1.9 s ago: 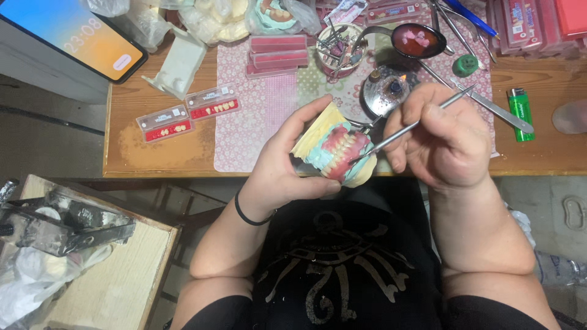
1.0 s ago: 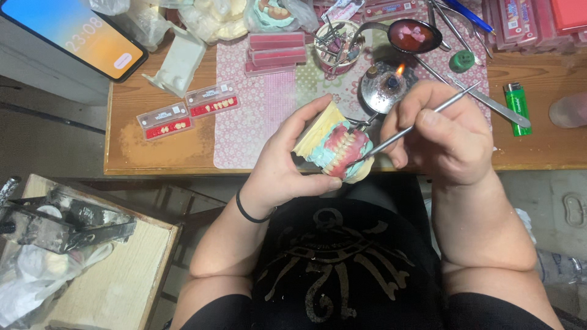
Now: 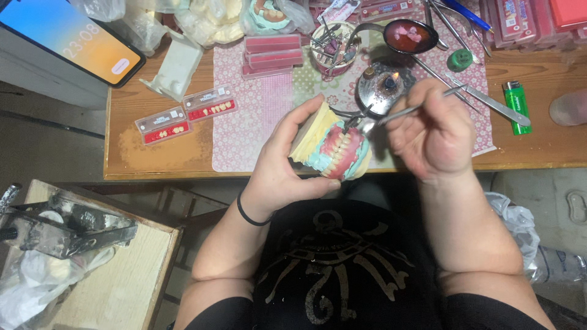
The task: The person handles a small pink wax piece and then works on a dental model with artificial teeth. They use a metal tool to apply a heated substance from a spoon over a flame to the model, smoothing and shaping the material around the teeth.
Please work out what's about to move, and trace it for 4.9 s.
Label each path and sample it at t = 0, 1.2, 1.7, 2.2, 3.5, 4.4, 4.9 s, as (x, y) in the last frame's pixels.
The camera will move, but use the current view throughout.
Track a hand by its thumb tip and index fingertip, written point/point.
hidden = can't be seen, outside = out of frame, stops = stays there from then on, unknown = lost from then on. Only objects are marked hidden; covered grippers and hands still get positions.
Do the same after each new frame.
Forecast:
dental model with teeth on metal articulator: (332, 145) (320, 126) (320, 127) (318, 127) stops
metal wax carving tool: (413, 109) (453, 85) (446, 97) (398, 145) (401, 130) (389, 141) (400, 128)
left hand: (338, 184)/(318, 103) (334, 159)/(294, 88) (335, 160)/(294, 89) (335, 162)/(293, 90) (329, 160)/(291, 88) stops
right hand: (430, 93)/(414, 107) (466, 72)/(443, 78) (464, 84)/(436, 90) (416, 144)/(398, 144) (421, 120)/(399, 126) (403, 136)/(386, 140) (419, 119)/(397, 126)

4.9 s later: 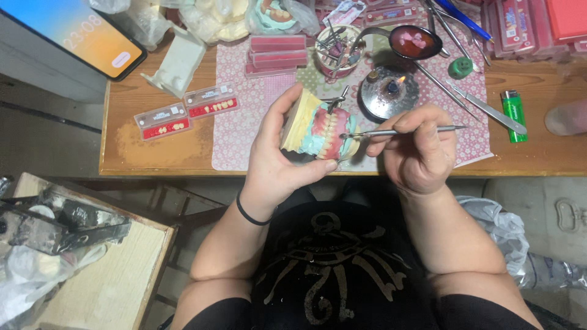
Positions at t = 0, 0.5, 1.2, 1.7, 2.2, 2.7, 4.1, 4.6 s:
dental model with teeth on metal articulator: (320, 127) (324, 130) (327, 134) (326, 133) (321, 124) (323, 126) (350, 128) (343, 169)
metal wax carving tool: (405, 131) (409, 131) (414, 117) (418, 118) (416, 141) (432, 128) (416, 90) (394, 115)
left hand: (334, 163)/(298, 87) (338, 166)/(298, 91) (340, 168)/(308, 95) (340, 167)/(308, 94) (335, 159)/(295, 87) (336, 163)/(296, 89) (316, 172)/(287, 141) (314, 216)/(296, 161)
right hand: (425, 123)/(402, 129) (429, 127)/(402, 127) (429, 110)/(403, 113) (439, 110)/(411, 113) (432, 137)/(409, 138) (450, 124)/(433, 124) (336, 170)/(395, 124) (349, 202)/(386, 157)

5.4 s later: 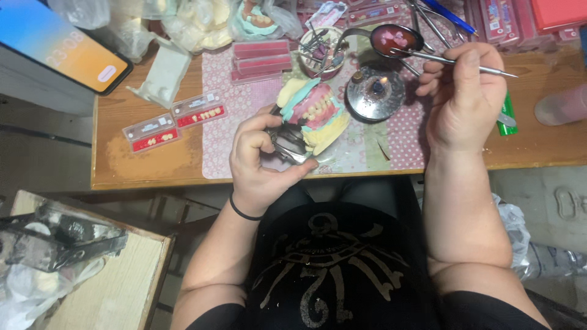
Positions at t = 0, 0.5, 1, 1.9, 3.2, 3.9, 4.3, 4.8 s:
dental model with teeth on metal articulator: (311, 116) (320, 118) stops
metal wax carving tool: (453, 62) (460, 73) (441, 92) (434, 103) (440, 100) (405, 149) (383, 154) (380, 156)
left hand: (314, 162)/(269, 149) (320, 162)/(281, 158) (323, 156)/(281, 160) (327, 159)/(289, 156) (327, 167)/(290, 151) (333, 166)/(296, 151) stops
right hand: (471, 49)/(454, 56) (469, 69)/(461, 66) (447, 91)/(438, 88) (436, 96)/(424, 95) (449, 89)/(429, 92) (414, 149)/(391, 144) (390, 161)/(371, 153) (386, 166)/(367, 155)

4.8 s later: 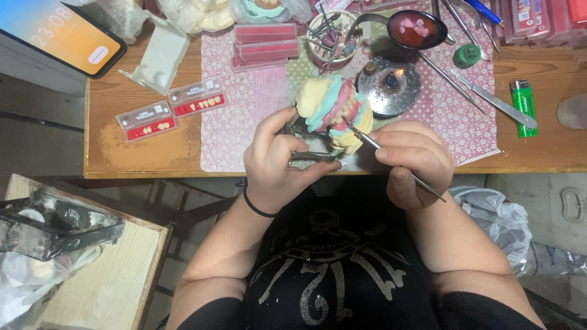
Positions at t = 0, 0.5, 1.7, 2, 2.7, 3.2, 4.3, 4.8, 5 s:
dental model with teeth on metal articulator: (333, 115) (334, 115) (339, 102) (339, 103) (341, 106) (343, 109) (343, 120) (332, 121) (330, 125)
metal wax carving tool: (394, 159) (416, 159) (422, 104) (411, 113) (416, 133) (431, 108) (425, 105) (463, 83) (461, 85)
left hand: (339, 164)/(300, 147) (339, 162)/(301, 148) (340, 156)/(303, 134) (341, 155)/(304, 135) (342, 155)/(308, 137) (342, 159)/(307, 138) (341, 171)/(298, 147) (334, 176)/(295, 149) (330, 180)/(293, 154)
right hand: (400, 171)/(379, 157) (420, 164)/(397, 153) (438, 95)/(416, 100) (429, 105)/(408, 108) (419, 133)/(401, 127) (447, 97)/(427, 103) (455, 93)/(429, 99) (479, 69)/(450, 74) (479, 70)/(447, 76)

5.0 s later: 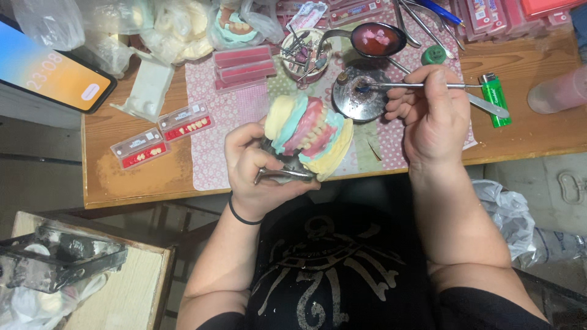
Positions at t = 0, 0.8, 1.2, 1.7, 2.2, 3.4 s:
metal wax carving tool: (425, 86) (443, 63) (417, 113) (380, 156) (379, 155) (399, 146)
left hand: (313, 187)/(275, 167) (317, 184)/(276, 167) (318, 181)/(275, 163) (316, 178)/(274, 162) (314, 173)/(266, 163) (315, 186)/(274, 160)
right hand: (437, 71)/(412, 79) (451, 49)/(430, 54) (445, 108)/(412, 106) (382, 168)/(367, 151) (374, 176)/(361, 150) (414, 154)/(389, 139)

